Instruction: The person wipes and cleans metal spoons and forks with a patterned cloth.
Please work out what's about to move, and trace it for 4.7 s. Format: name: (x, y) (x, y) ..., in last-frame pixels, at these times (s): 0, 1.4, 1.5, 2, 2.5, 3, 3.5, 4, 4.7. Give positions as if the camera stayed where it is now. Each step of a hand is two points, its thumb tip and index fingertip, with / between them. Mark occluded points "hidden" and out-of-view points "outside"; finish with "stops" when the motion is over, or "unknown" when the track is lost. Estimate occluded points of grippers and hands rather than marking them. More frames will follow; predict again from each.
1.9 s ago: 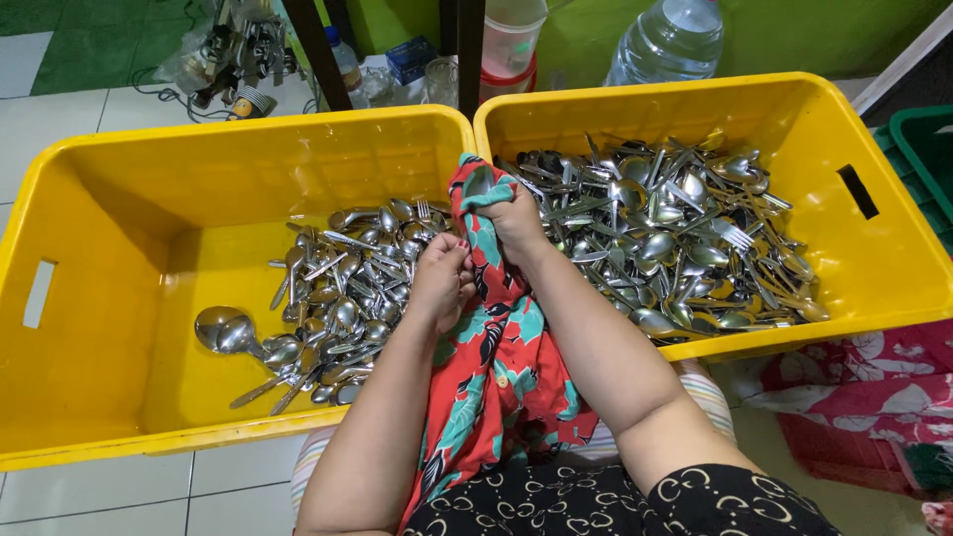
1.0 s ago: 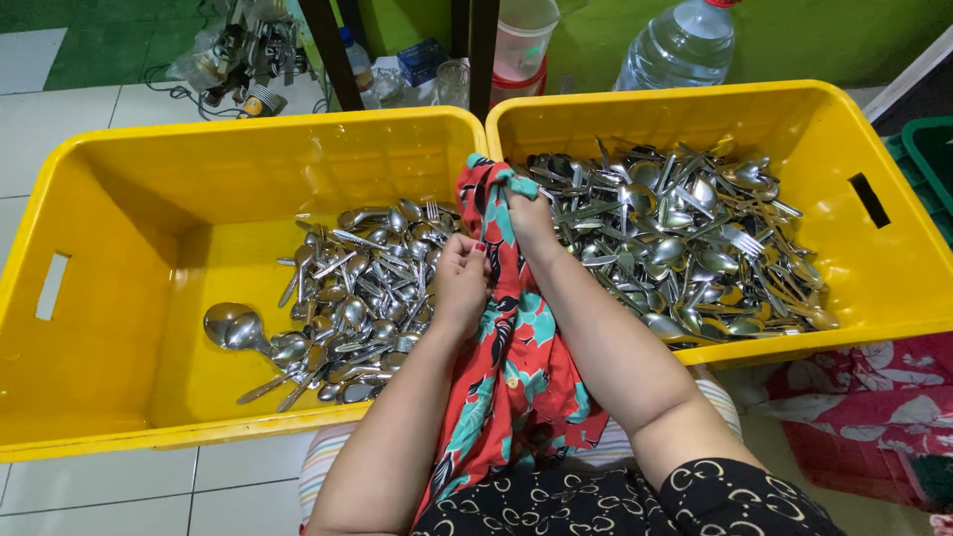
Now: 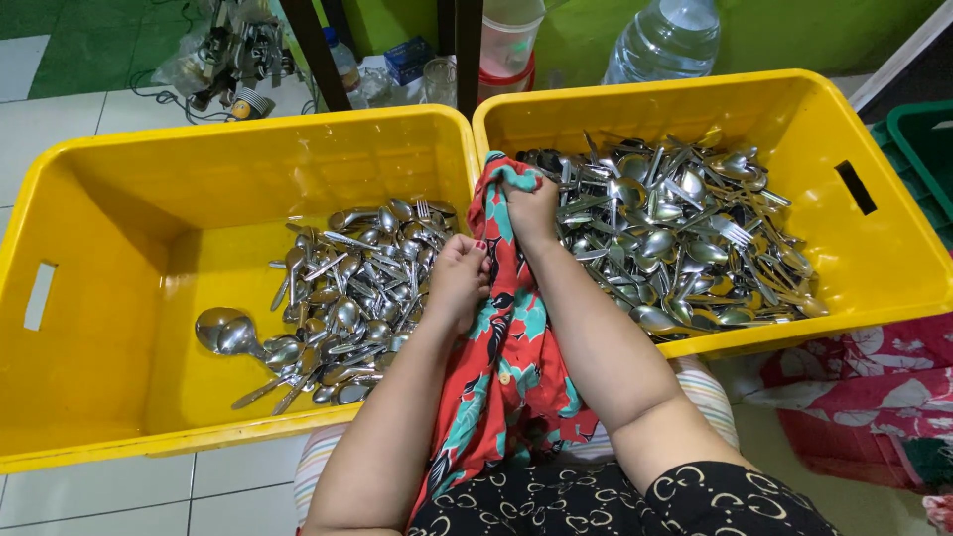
red and teal floral cloth: (499, 339) (505, 334) (505, 335) (489, 370) (473, 375) (465, 370) (469, 373) (475, 340) (472, 322)
metal spoon: (487, 211) (528, 194) (528, 195) (459, 278) (405, 265) (352, 263) (342, 184) hidden hidden
left hand: (483, 248)/(480, 252) (508, 260)/(502, 264) (512, 264)/(510, 257) (422, 216)/(421, 226) (358, 207)/(355, 221) (289, 206)/(292, 225) (236, 217)/(266, 207) (401, 275)/(372, 268) (415, 303)/(401, 305)
right hand: (503, 174)/(500, 176) (535, 165)/(514, 166) (542, 164)/(525, 161) (437, 246)/(435, 253) (407, 278)/(407, 286) (397, 306)/(403, 314) (421, 260)/(417, 273) (488, 182)/(471, 180) (533, 173)/(481, 169)

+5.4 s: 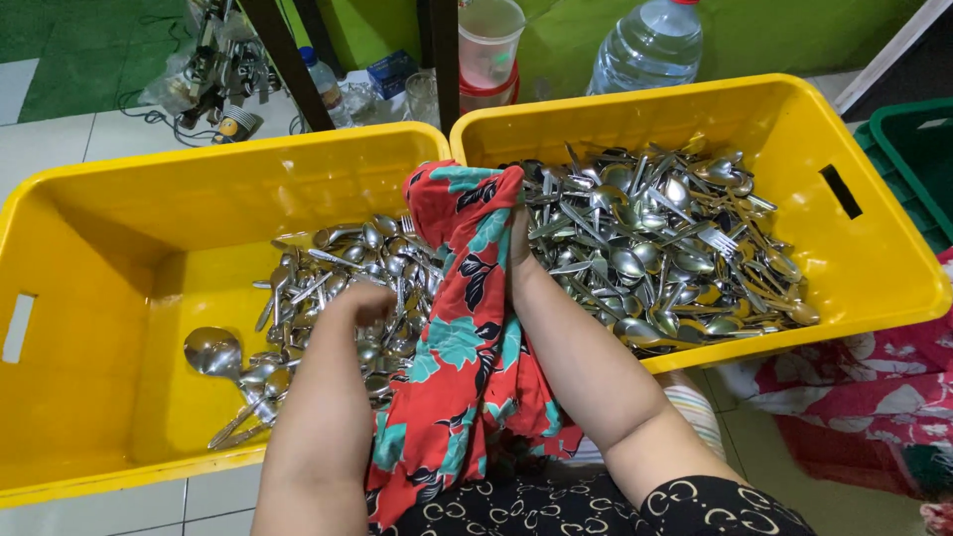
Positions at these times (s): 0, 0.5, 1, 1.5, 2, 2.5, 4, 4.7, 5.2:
red and teal floral cloth: (462, 328) (462, 335) (469, 367) (489, 355) (490, 356) (481, 352) (484, 353) (481, 353) (492, 352)
metal spoon: hidden (375, 258) (413, 269) (475, 197) (478, 192) (467, 213) (485, 224) (471, 223) (495, 220)
left hand: (400, 284)/(399, 286) (363, 233)/(371, 226) (410, 228)/(405, 226) (470, 250)/(433, 226) (488, 257)/(470, 247) (456, 246)/(465, 258) (478, 264)/(482, 286) (467, 252)/(471, 273) (476, 259)/(479, 278)
right hand: (516, 177)/(466, 180) (508, 180)/(464, 178) (424, 242)/(412, 226) (482, 191)/(474, 180) (483, 187)/(477, 180) (470, 199)/(471, 191) (485, 199)/(479, 183) (464, 207)/(463, 195) (498, 186)/(499, 179)

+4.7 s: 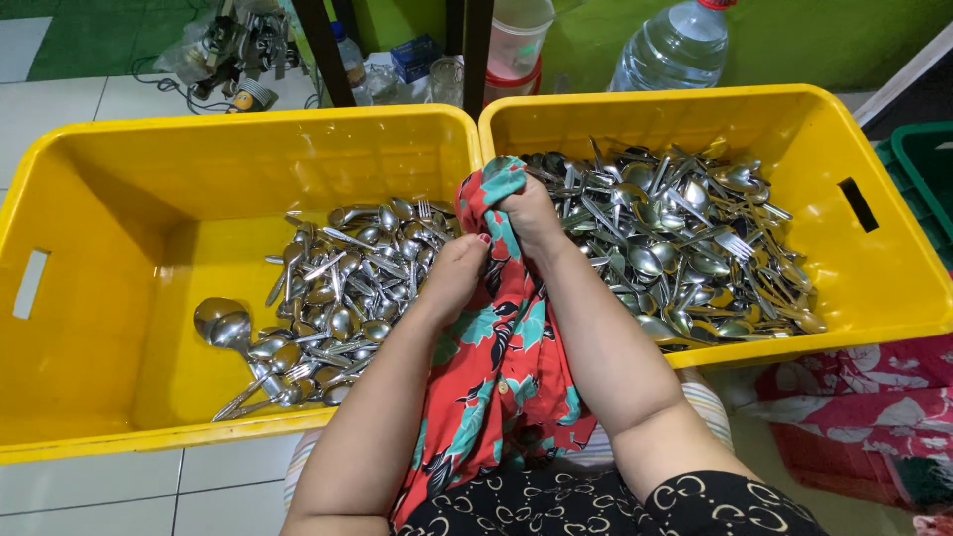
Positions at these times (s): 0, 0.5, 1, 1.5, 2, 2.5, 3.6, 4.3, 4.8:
metal spoon: (493, 211) (516, 210) (485, 213) (463, 189) (477, 192) (506, 210) (470, 195) (499, 210) (502, 206)
left hand: (486, 240)/(488, 262) (496, 248)/(497, 267) (483, 240)/(480, 256) (462, 231)/(465, 237) (473, 237)/(480, 253) (494, 251)/(498, 272) (471, 238)/(468, 254) (497, 250)/(489, 263) (498, 251)/(488, 263)
right hand: (487, 195)/(487, 183) (521, 176)/(522, 170) (505, 179)/(497, 183) (472, 205)/(465, 203) (481, 202)/(477, 195) (507, 187)/(508, 172) (477, 199)/(469, 199) (521, 174)/(517, 173) (535, 169)/(528, 164)

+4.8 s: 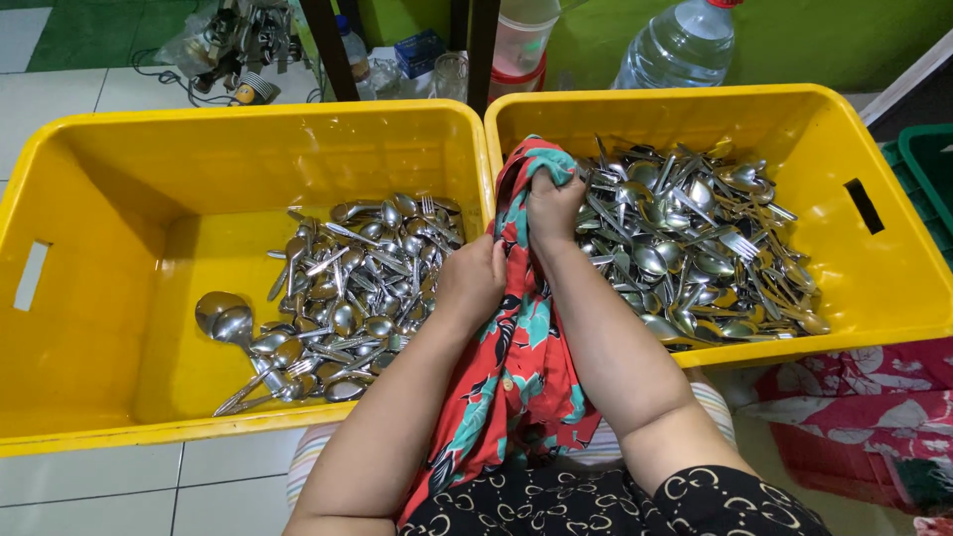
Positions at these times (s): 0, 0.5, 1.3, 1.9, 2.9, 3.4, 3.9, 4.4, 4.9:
metal spoon: (508, 199) (499, 189) (508, 199) (497, 201) (511, 204) (487, 192) (516, 203) (483, 190) (507, 210)
left hand: (503, 244)/(493, 256) (498, 237)/(490, 249) (499, 253)/(487, 262) (498, 249)/(487, 265) (511, 250)/(502, 261) (491, 240)/(480, 251) (516, 252)/(504, 262) (492, 238)/(479, 250) (508, 256)/(504, 273)
right hand: (540, 163)/(534, 157) (520, 178)/(513, 186) (511, 174)/(521, 164) (524, 165)/(529, 174) (535, 166)/(536, 168) (498, 187)/(494, 192) (543, 163)/(547, 164) (488, 192)/(481, 196) (524, 172)/(529, 166)

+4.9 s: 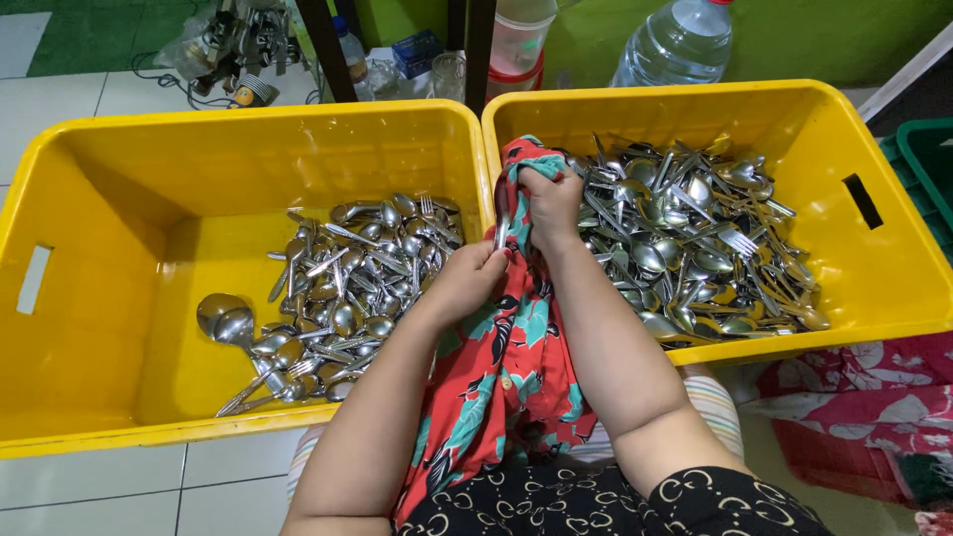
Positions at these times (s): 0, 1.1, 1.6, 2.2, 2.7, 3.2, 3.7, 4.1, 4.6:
red and teal floral cloth: (503, 337) (491, 334) (503, 340) (485, 356) (484, 363) (481, 364) (478, 365) (488, 363) (480, 367)
metal spoon: (505, 208) (489, 200) (487, 197) (468, 249) (450, 249) (409, 234) (421, 241) (461, 255) (422, 241)
left hand: (506, 254)/(502, 271) (491, 246)/(487, 258) (498, 243)/(487, 255) (433, 207)/(428, 205) (414, 196)/(413, 210) (358, 186)/(361, 203) (383, 190)/(383, 208) (427, 199)/(422, 212) (385, 189)/(383, 206)
right hand: (521, 170)/(526, 164) (485, 190)/(486, 171) (506, 176)/(502, 176) (458, 217)/(446, 214) (446, 234)/(446, 243) (433, 257)/(439, 262) (440, 252)/(448, 261) (446, 237)/(444, 244) (436, 253)/(442, 260)

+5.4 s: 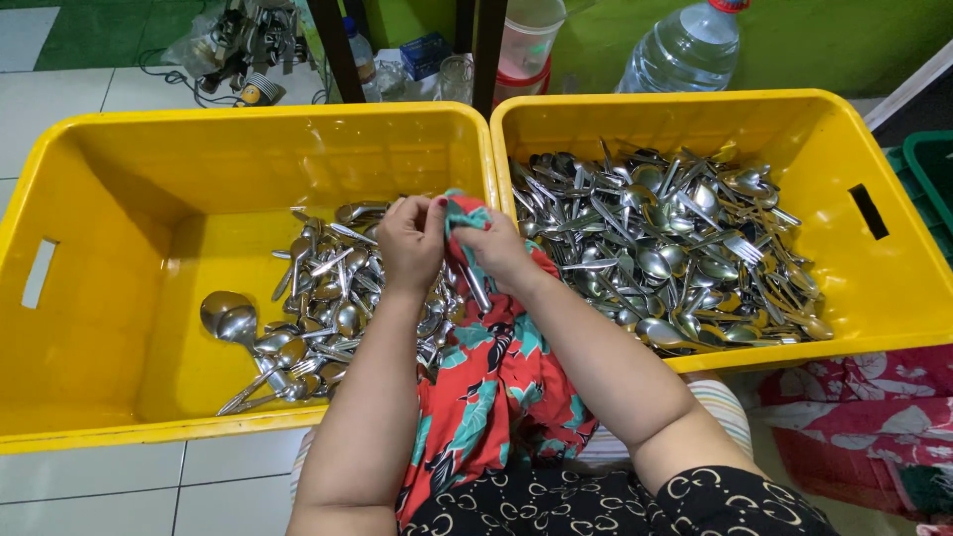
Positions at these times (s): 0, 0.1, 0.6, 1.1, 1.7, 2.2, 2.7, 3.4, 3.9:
red and teal floral cloth: (488, 357) (489, 351) (495, 342) (505, 332) (517, 330) (511, 331) (509, 328) (465, 329) (487, 356)
metal spoon: (466, 261) (468, 241) (503, 201) (514, 212) hidden hidden hidden hidden hidden
left hand: (440, 198)/(435, 212) (441, 198)/(440, 204) (485, 243)/(485, 254) (509, 281)/(490, 257) (515, 262)/(511, 260) (506, 252)/(490, 256) (511, 273)/(501, 254) (374, 195)/(378, 180) (521, 263)/(531, 221)
right hand: (455, 230)/(449, 220) (469, 213)/(467, 208) (512, 186)/(510, 181) (528, 168)/(531, 150) (589, 160)/(604, 148) (603, 152)/(610, 160) (636, 152)/(705, 146) (482, 202)/(497, 157) (454, 237)/(449, 211)

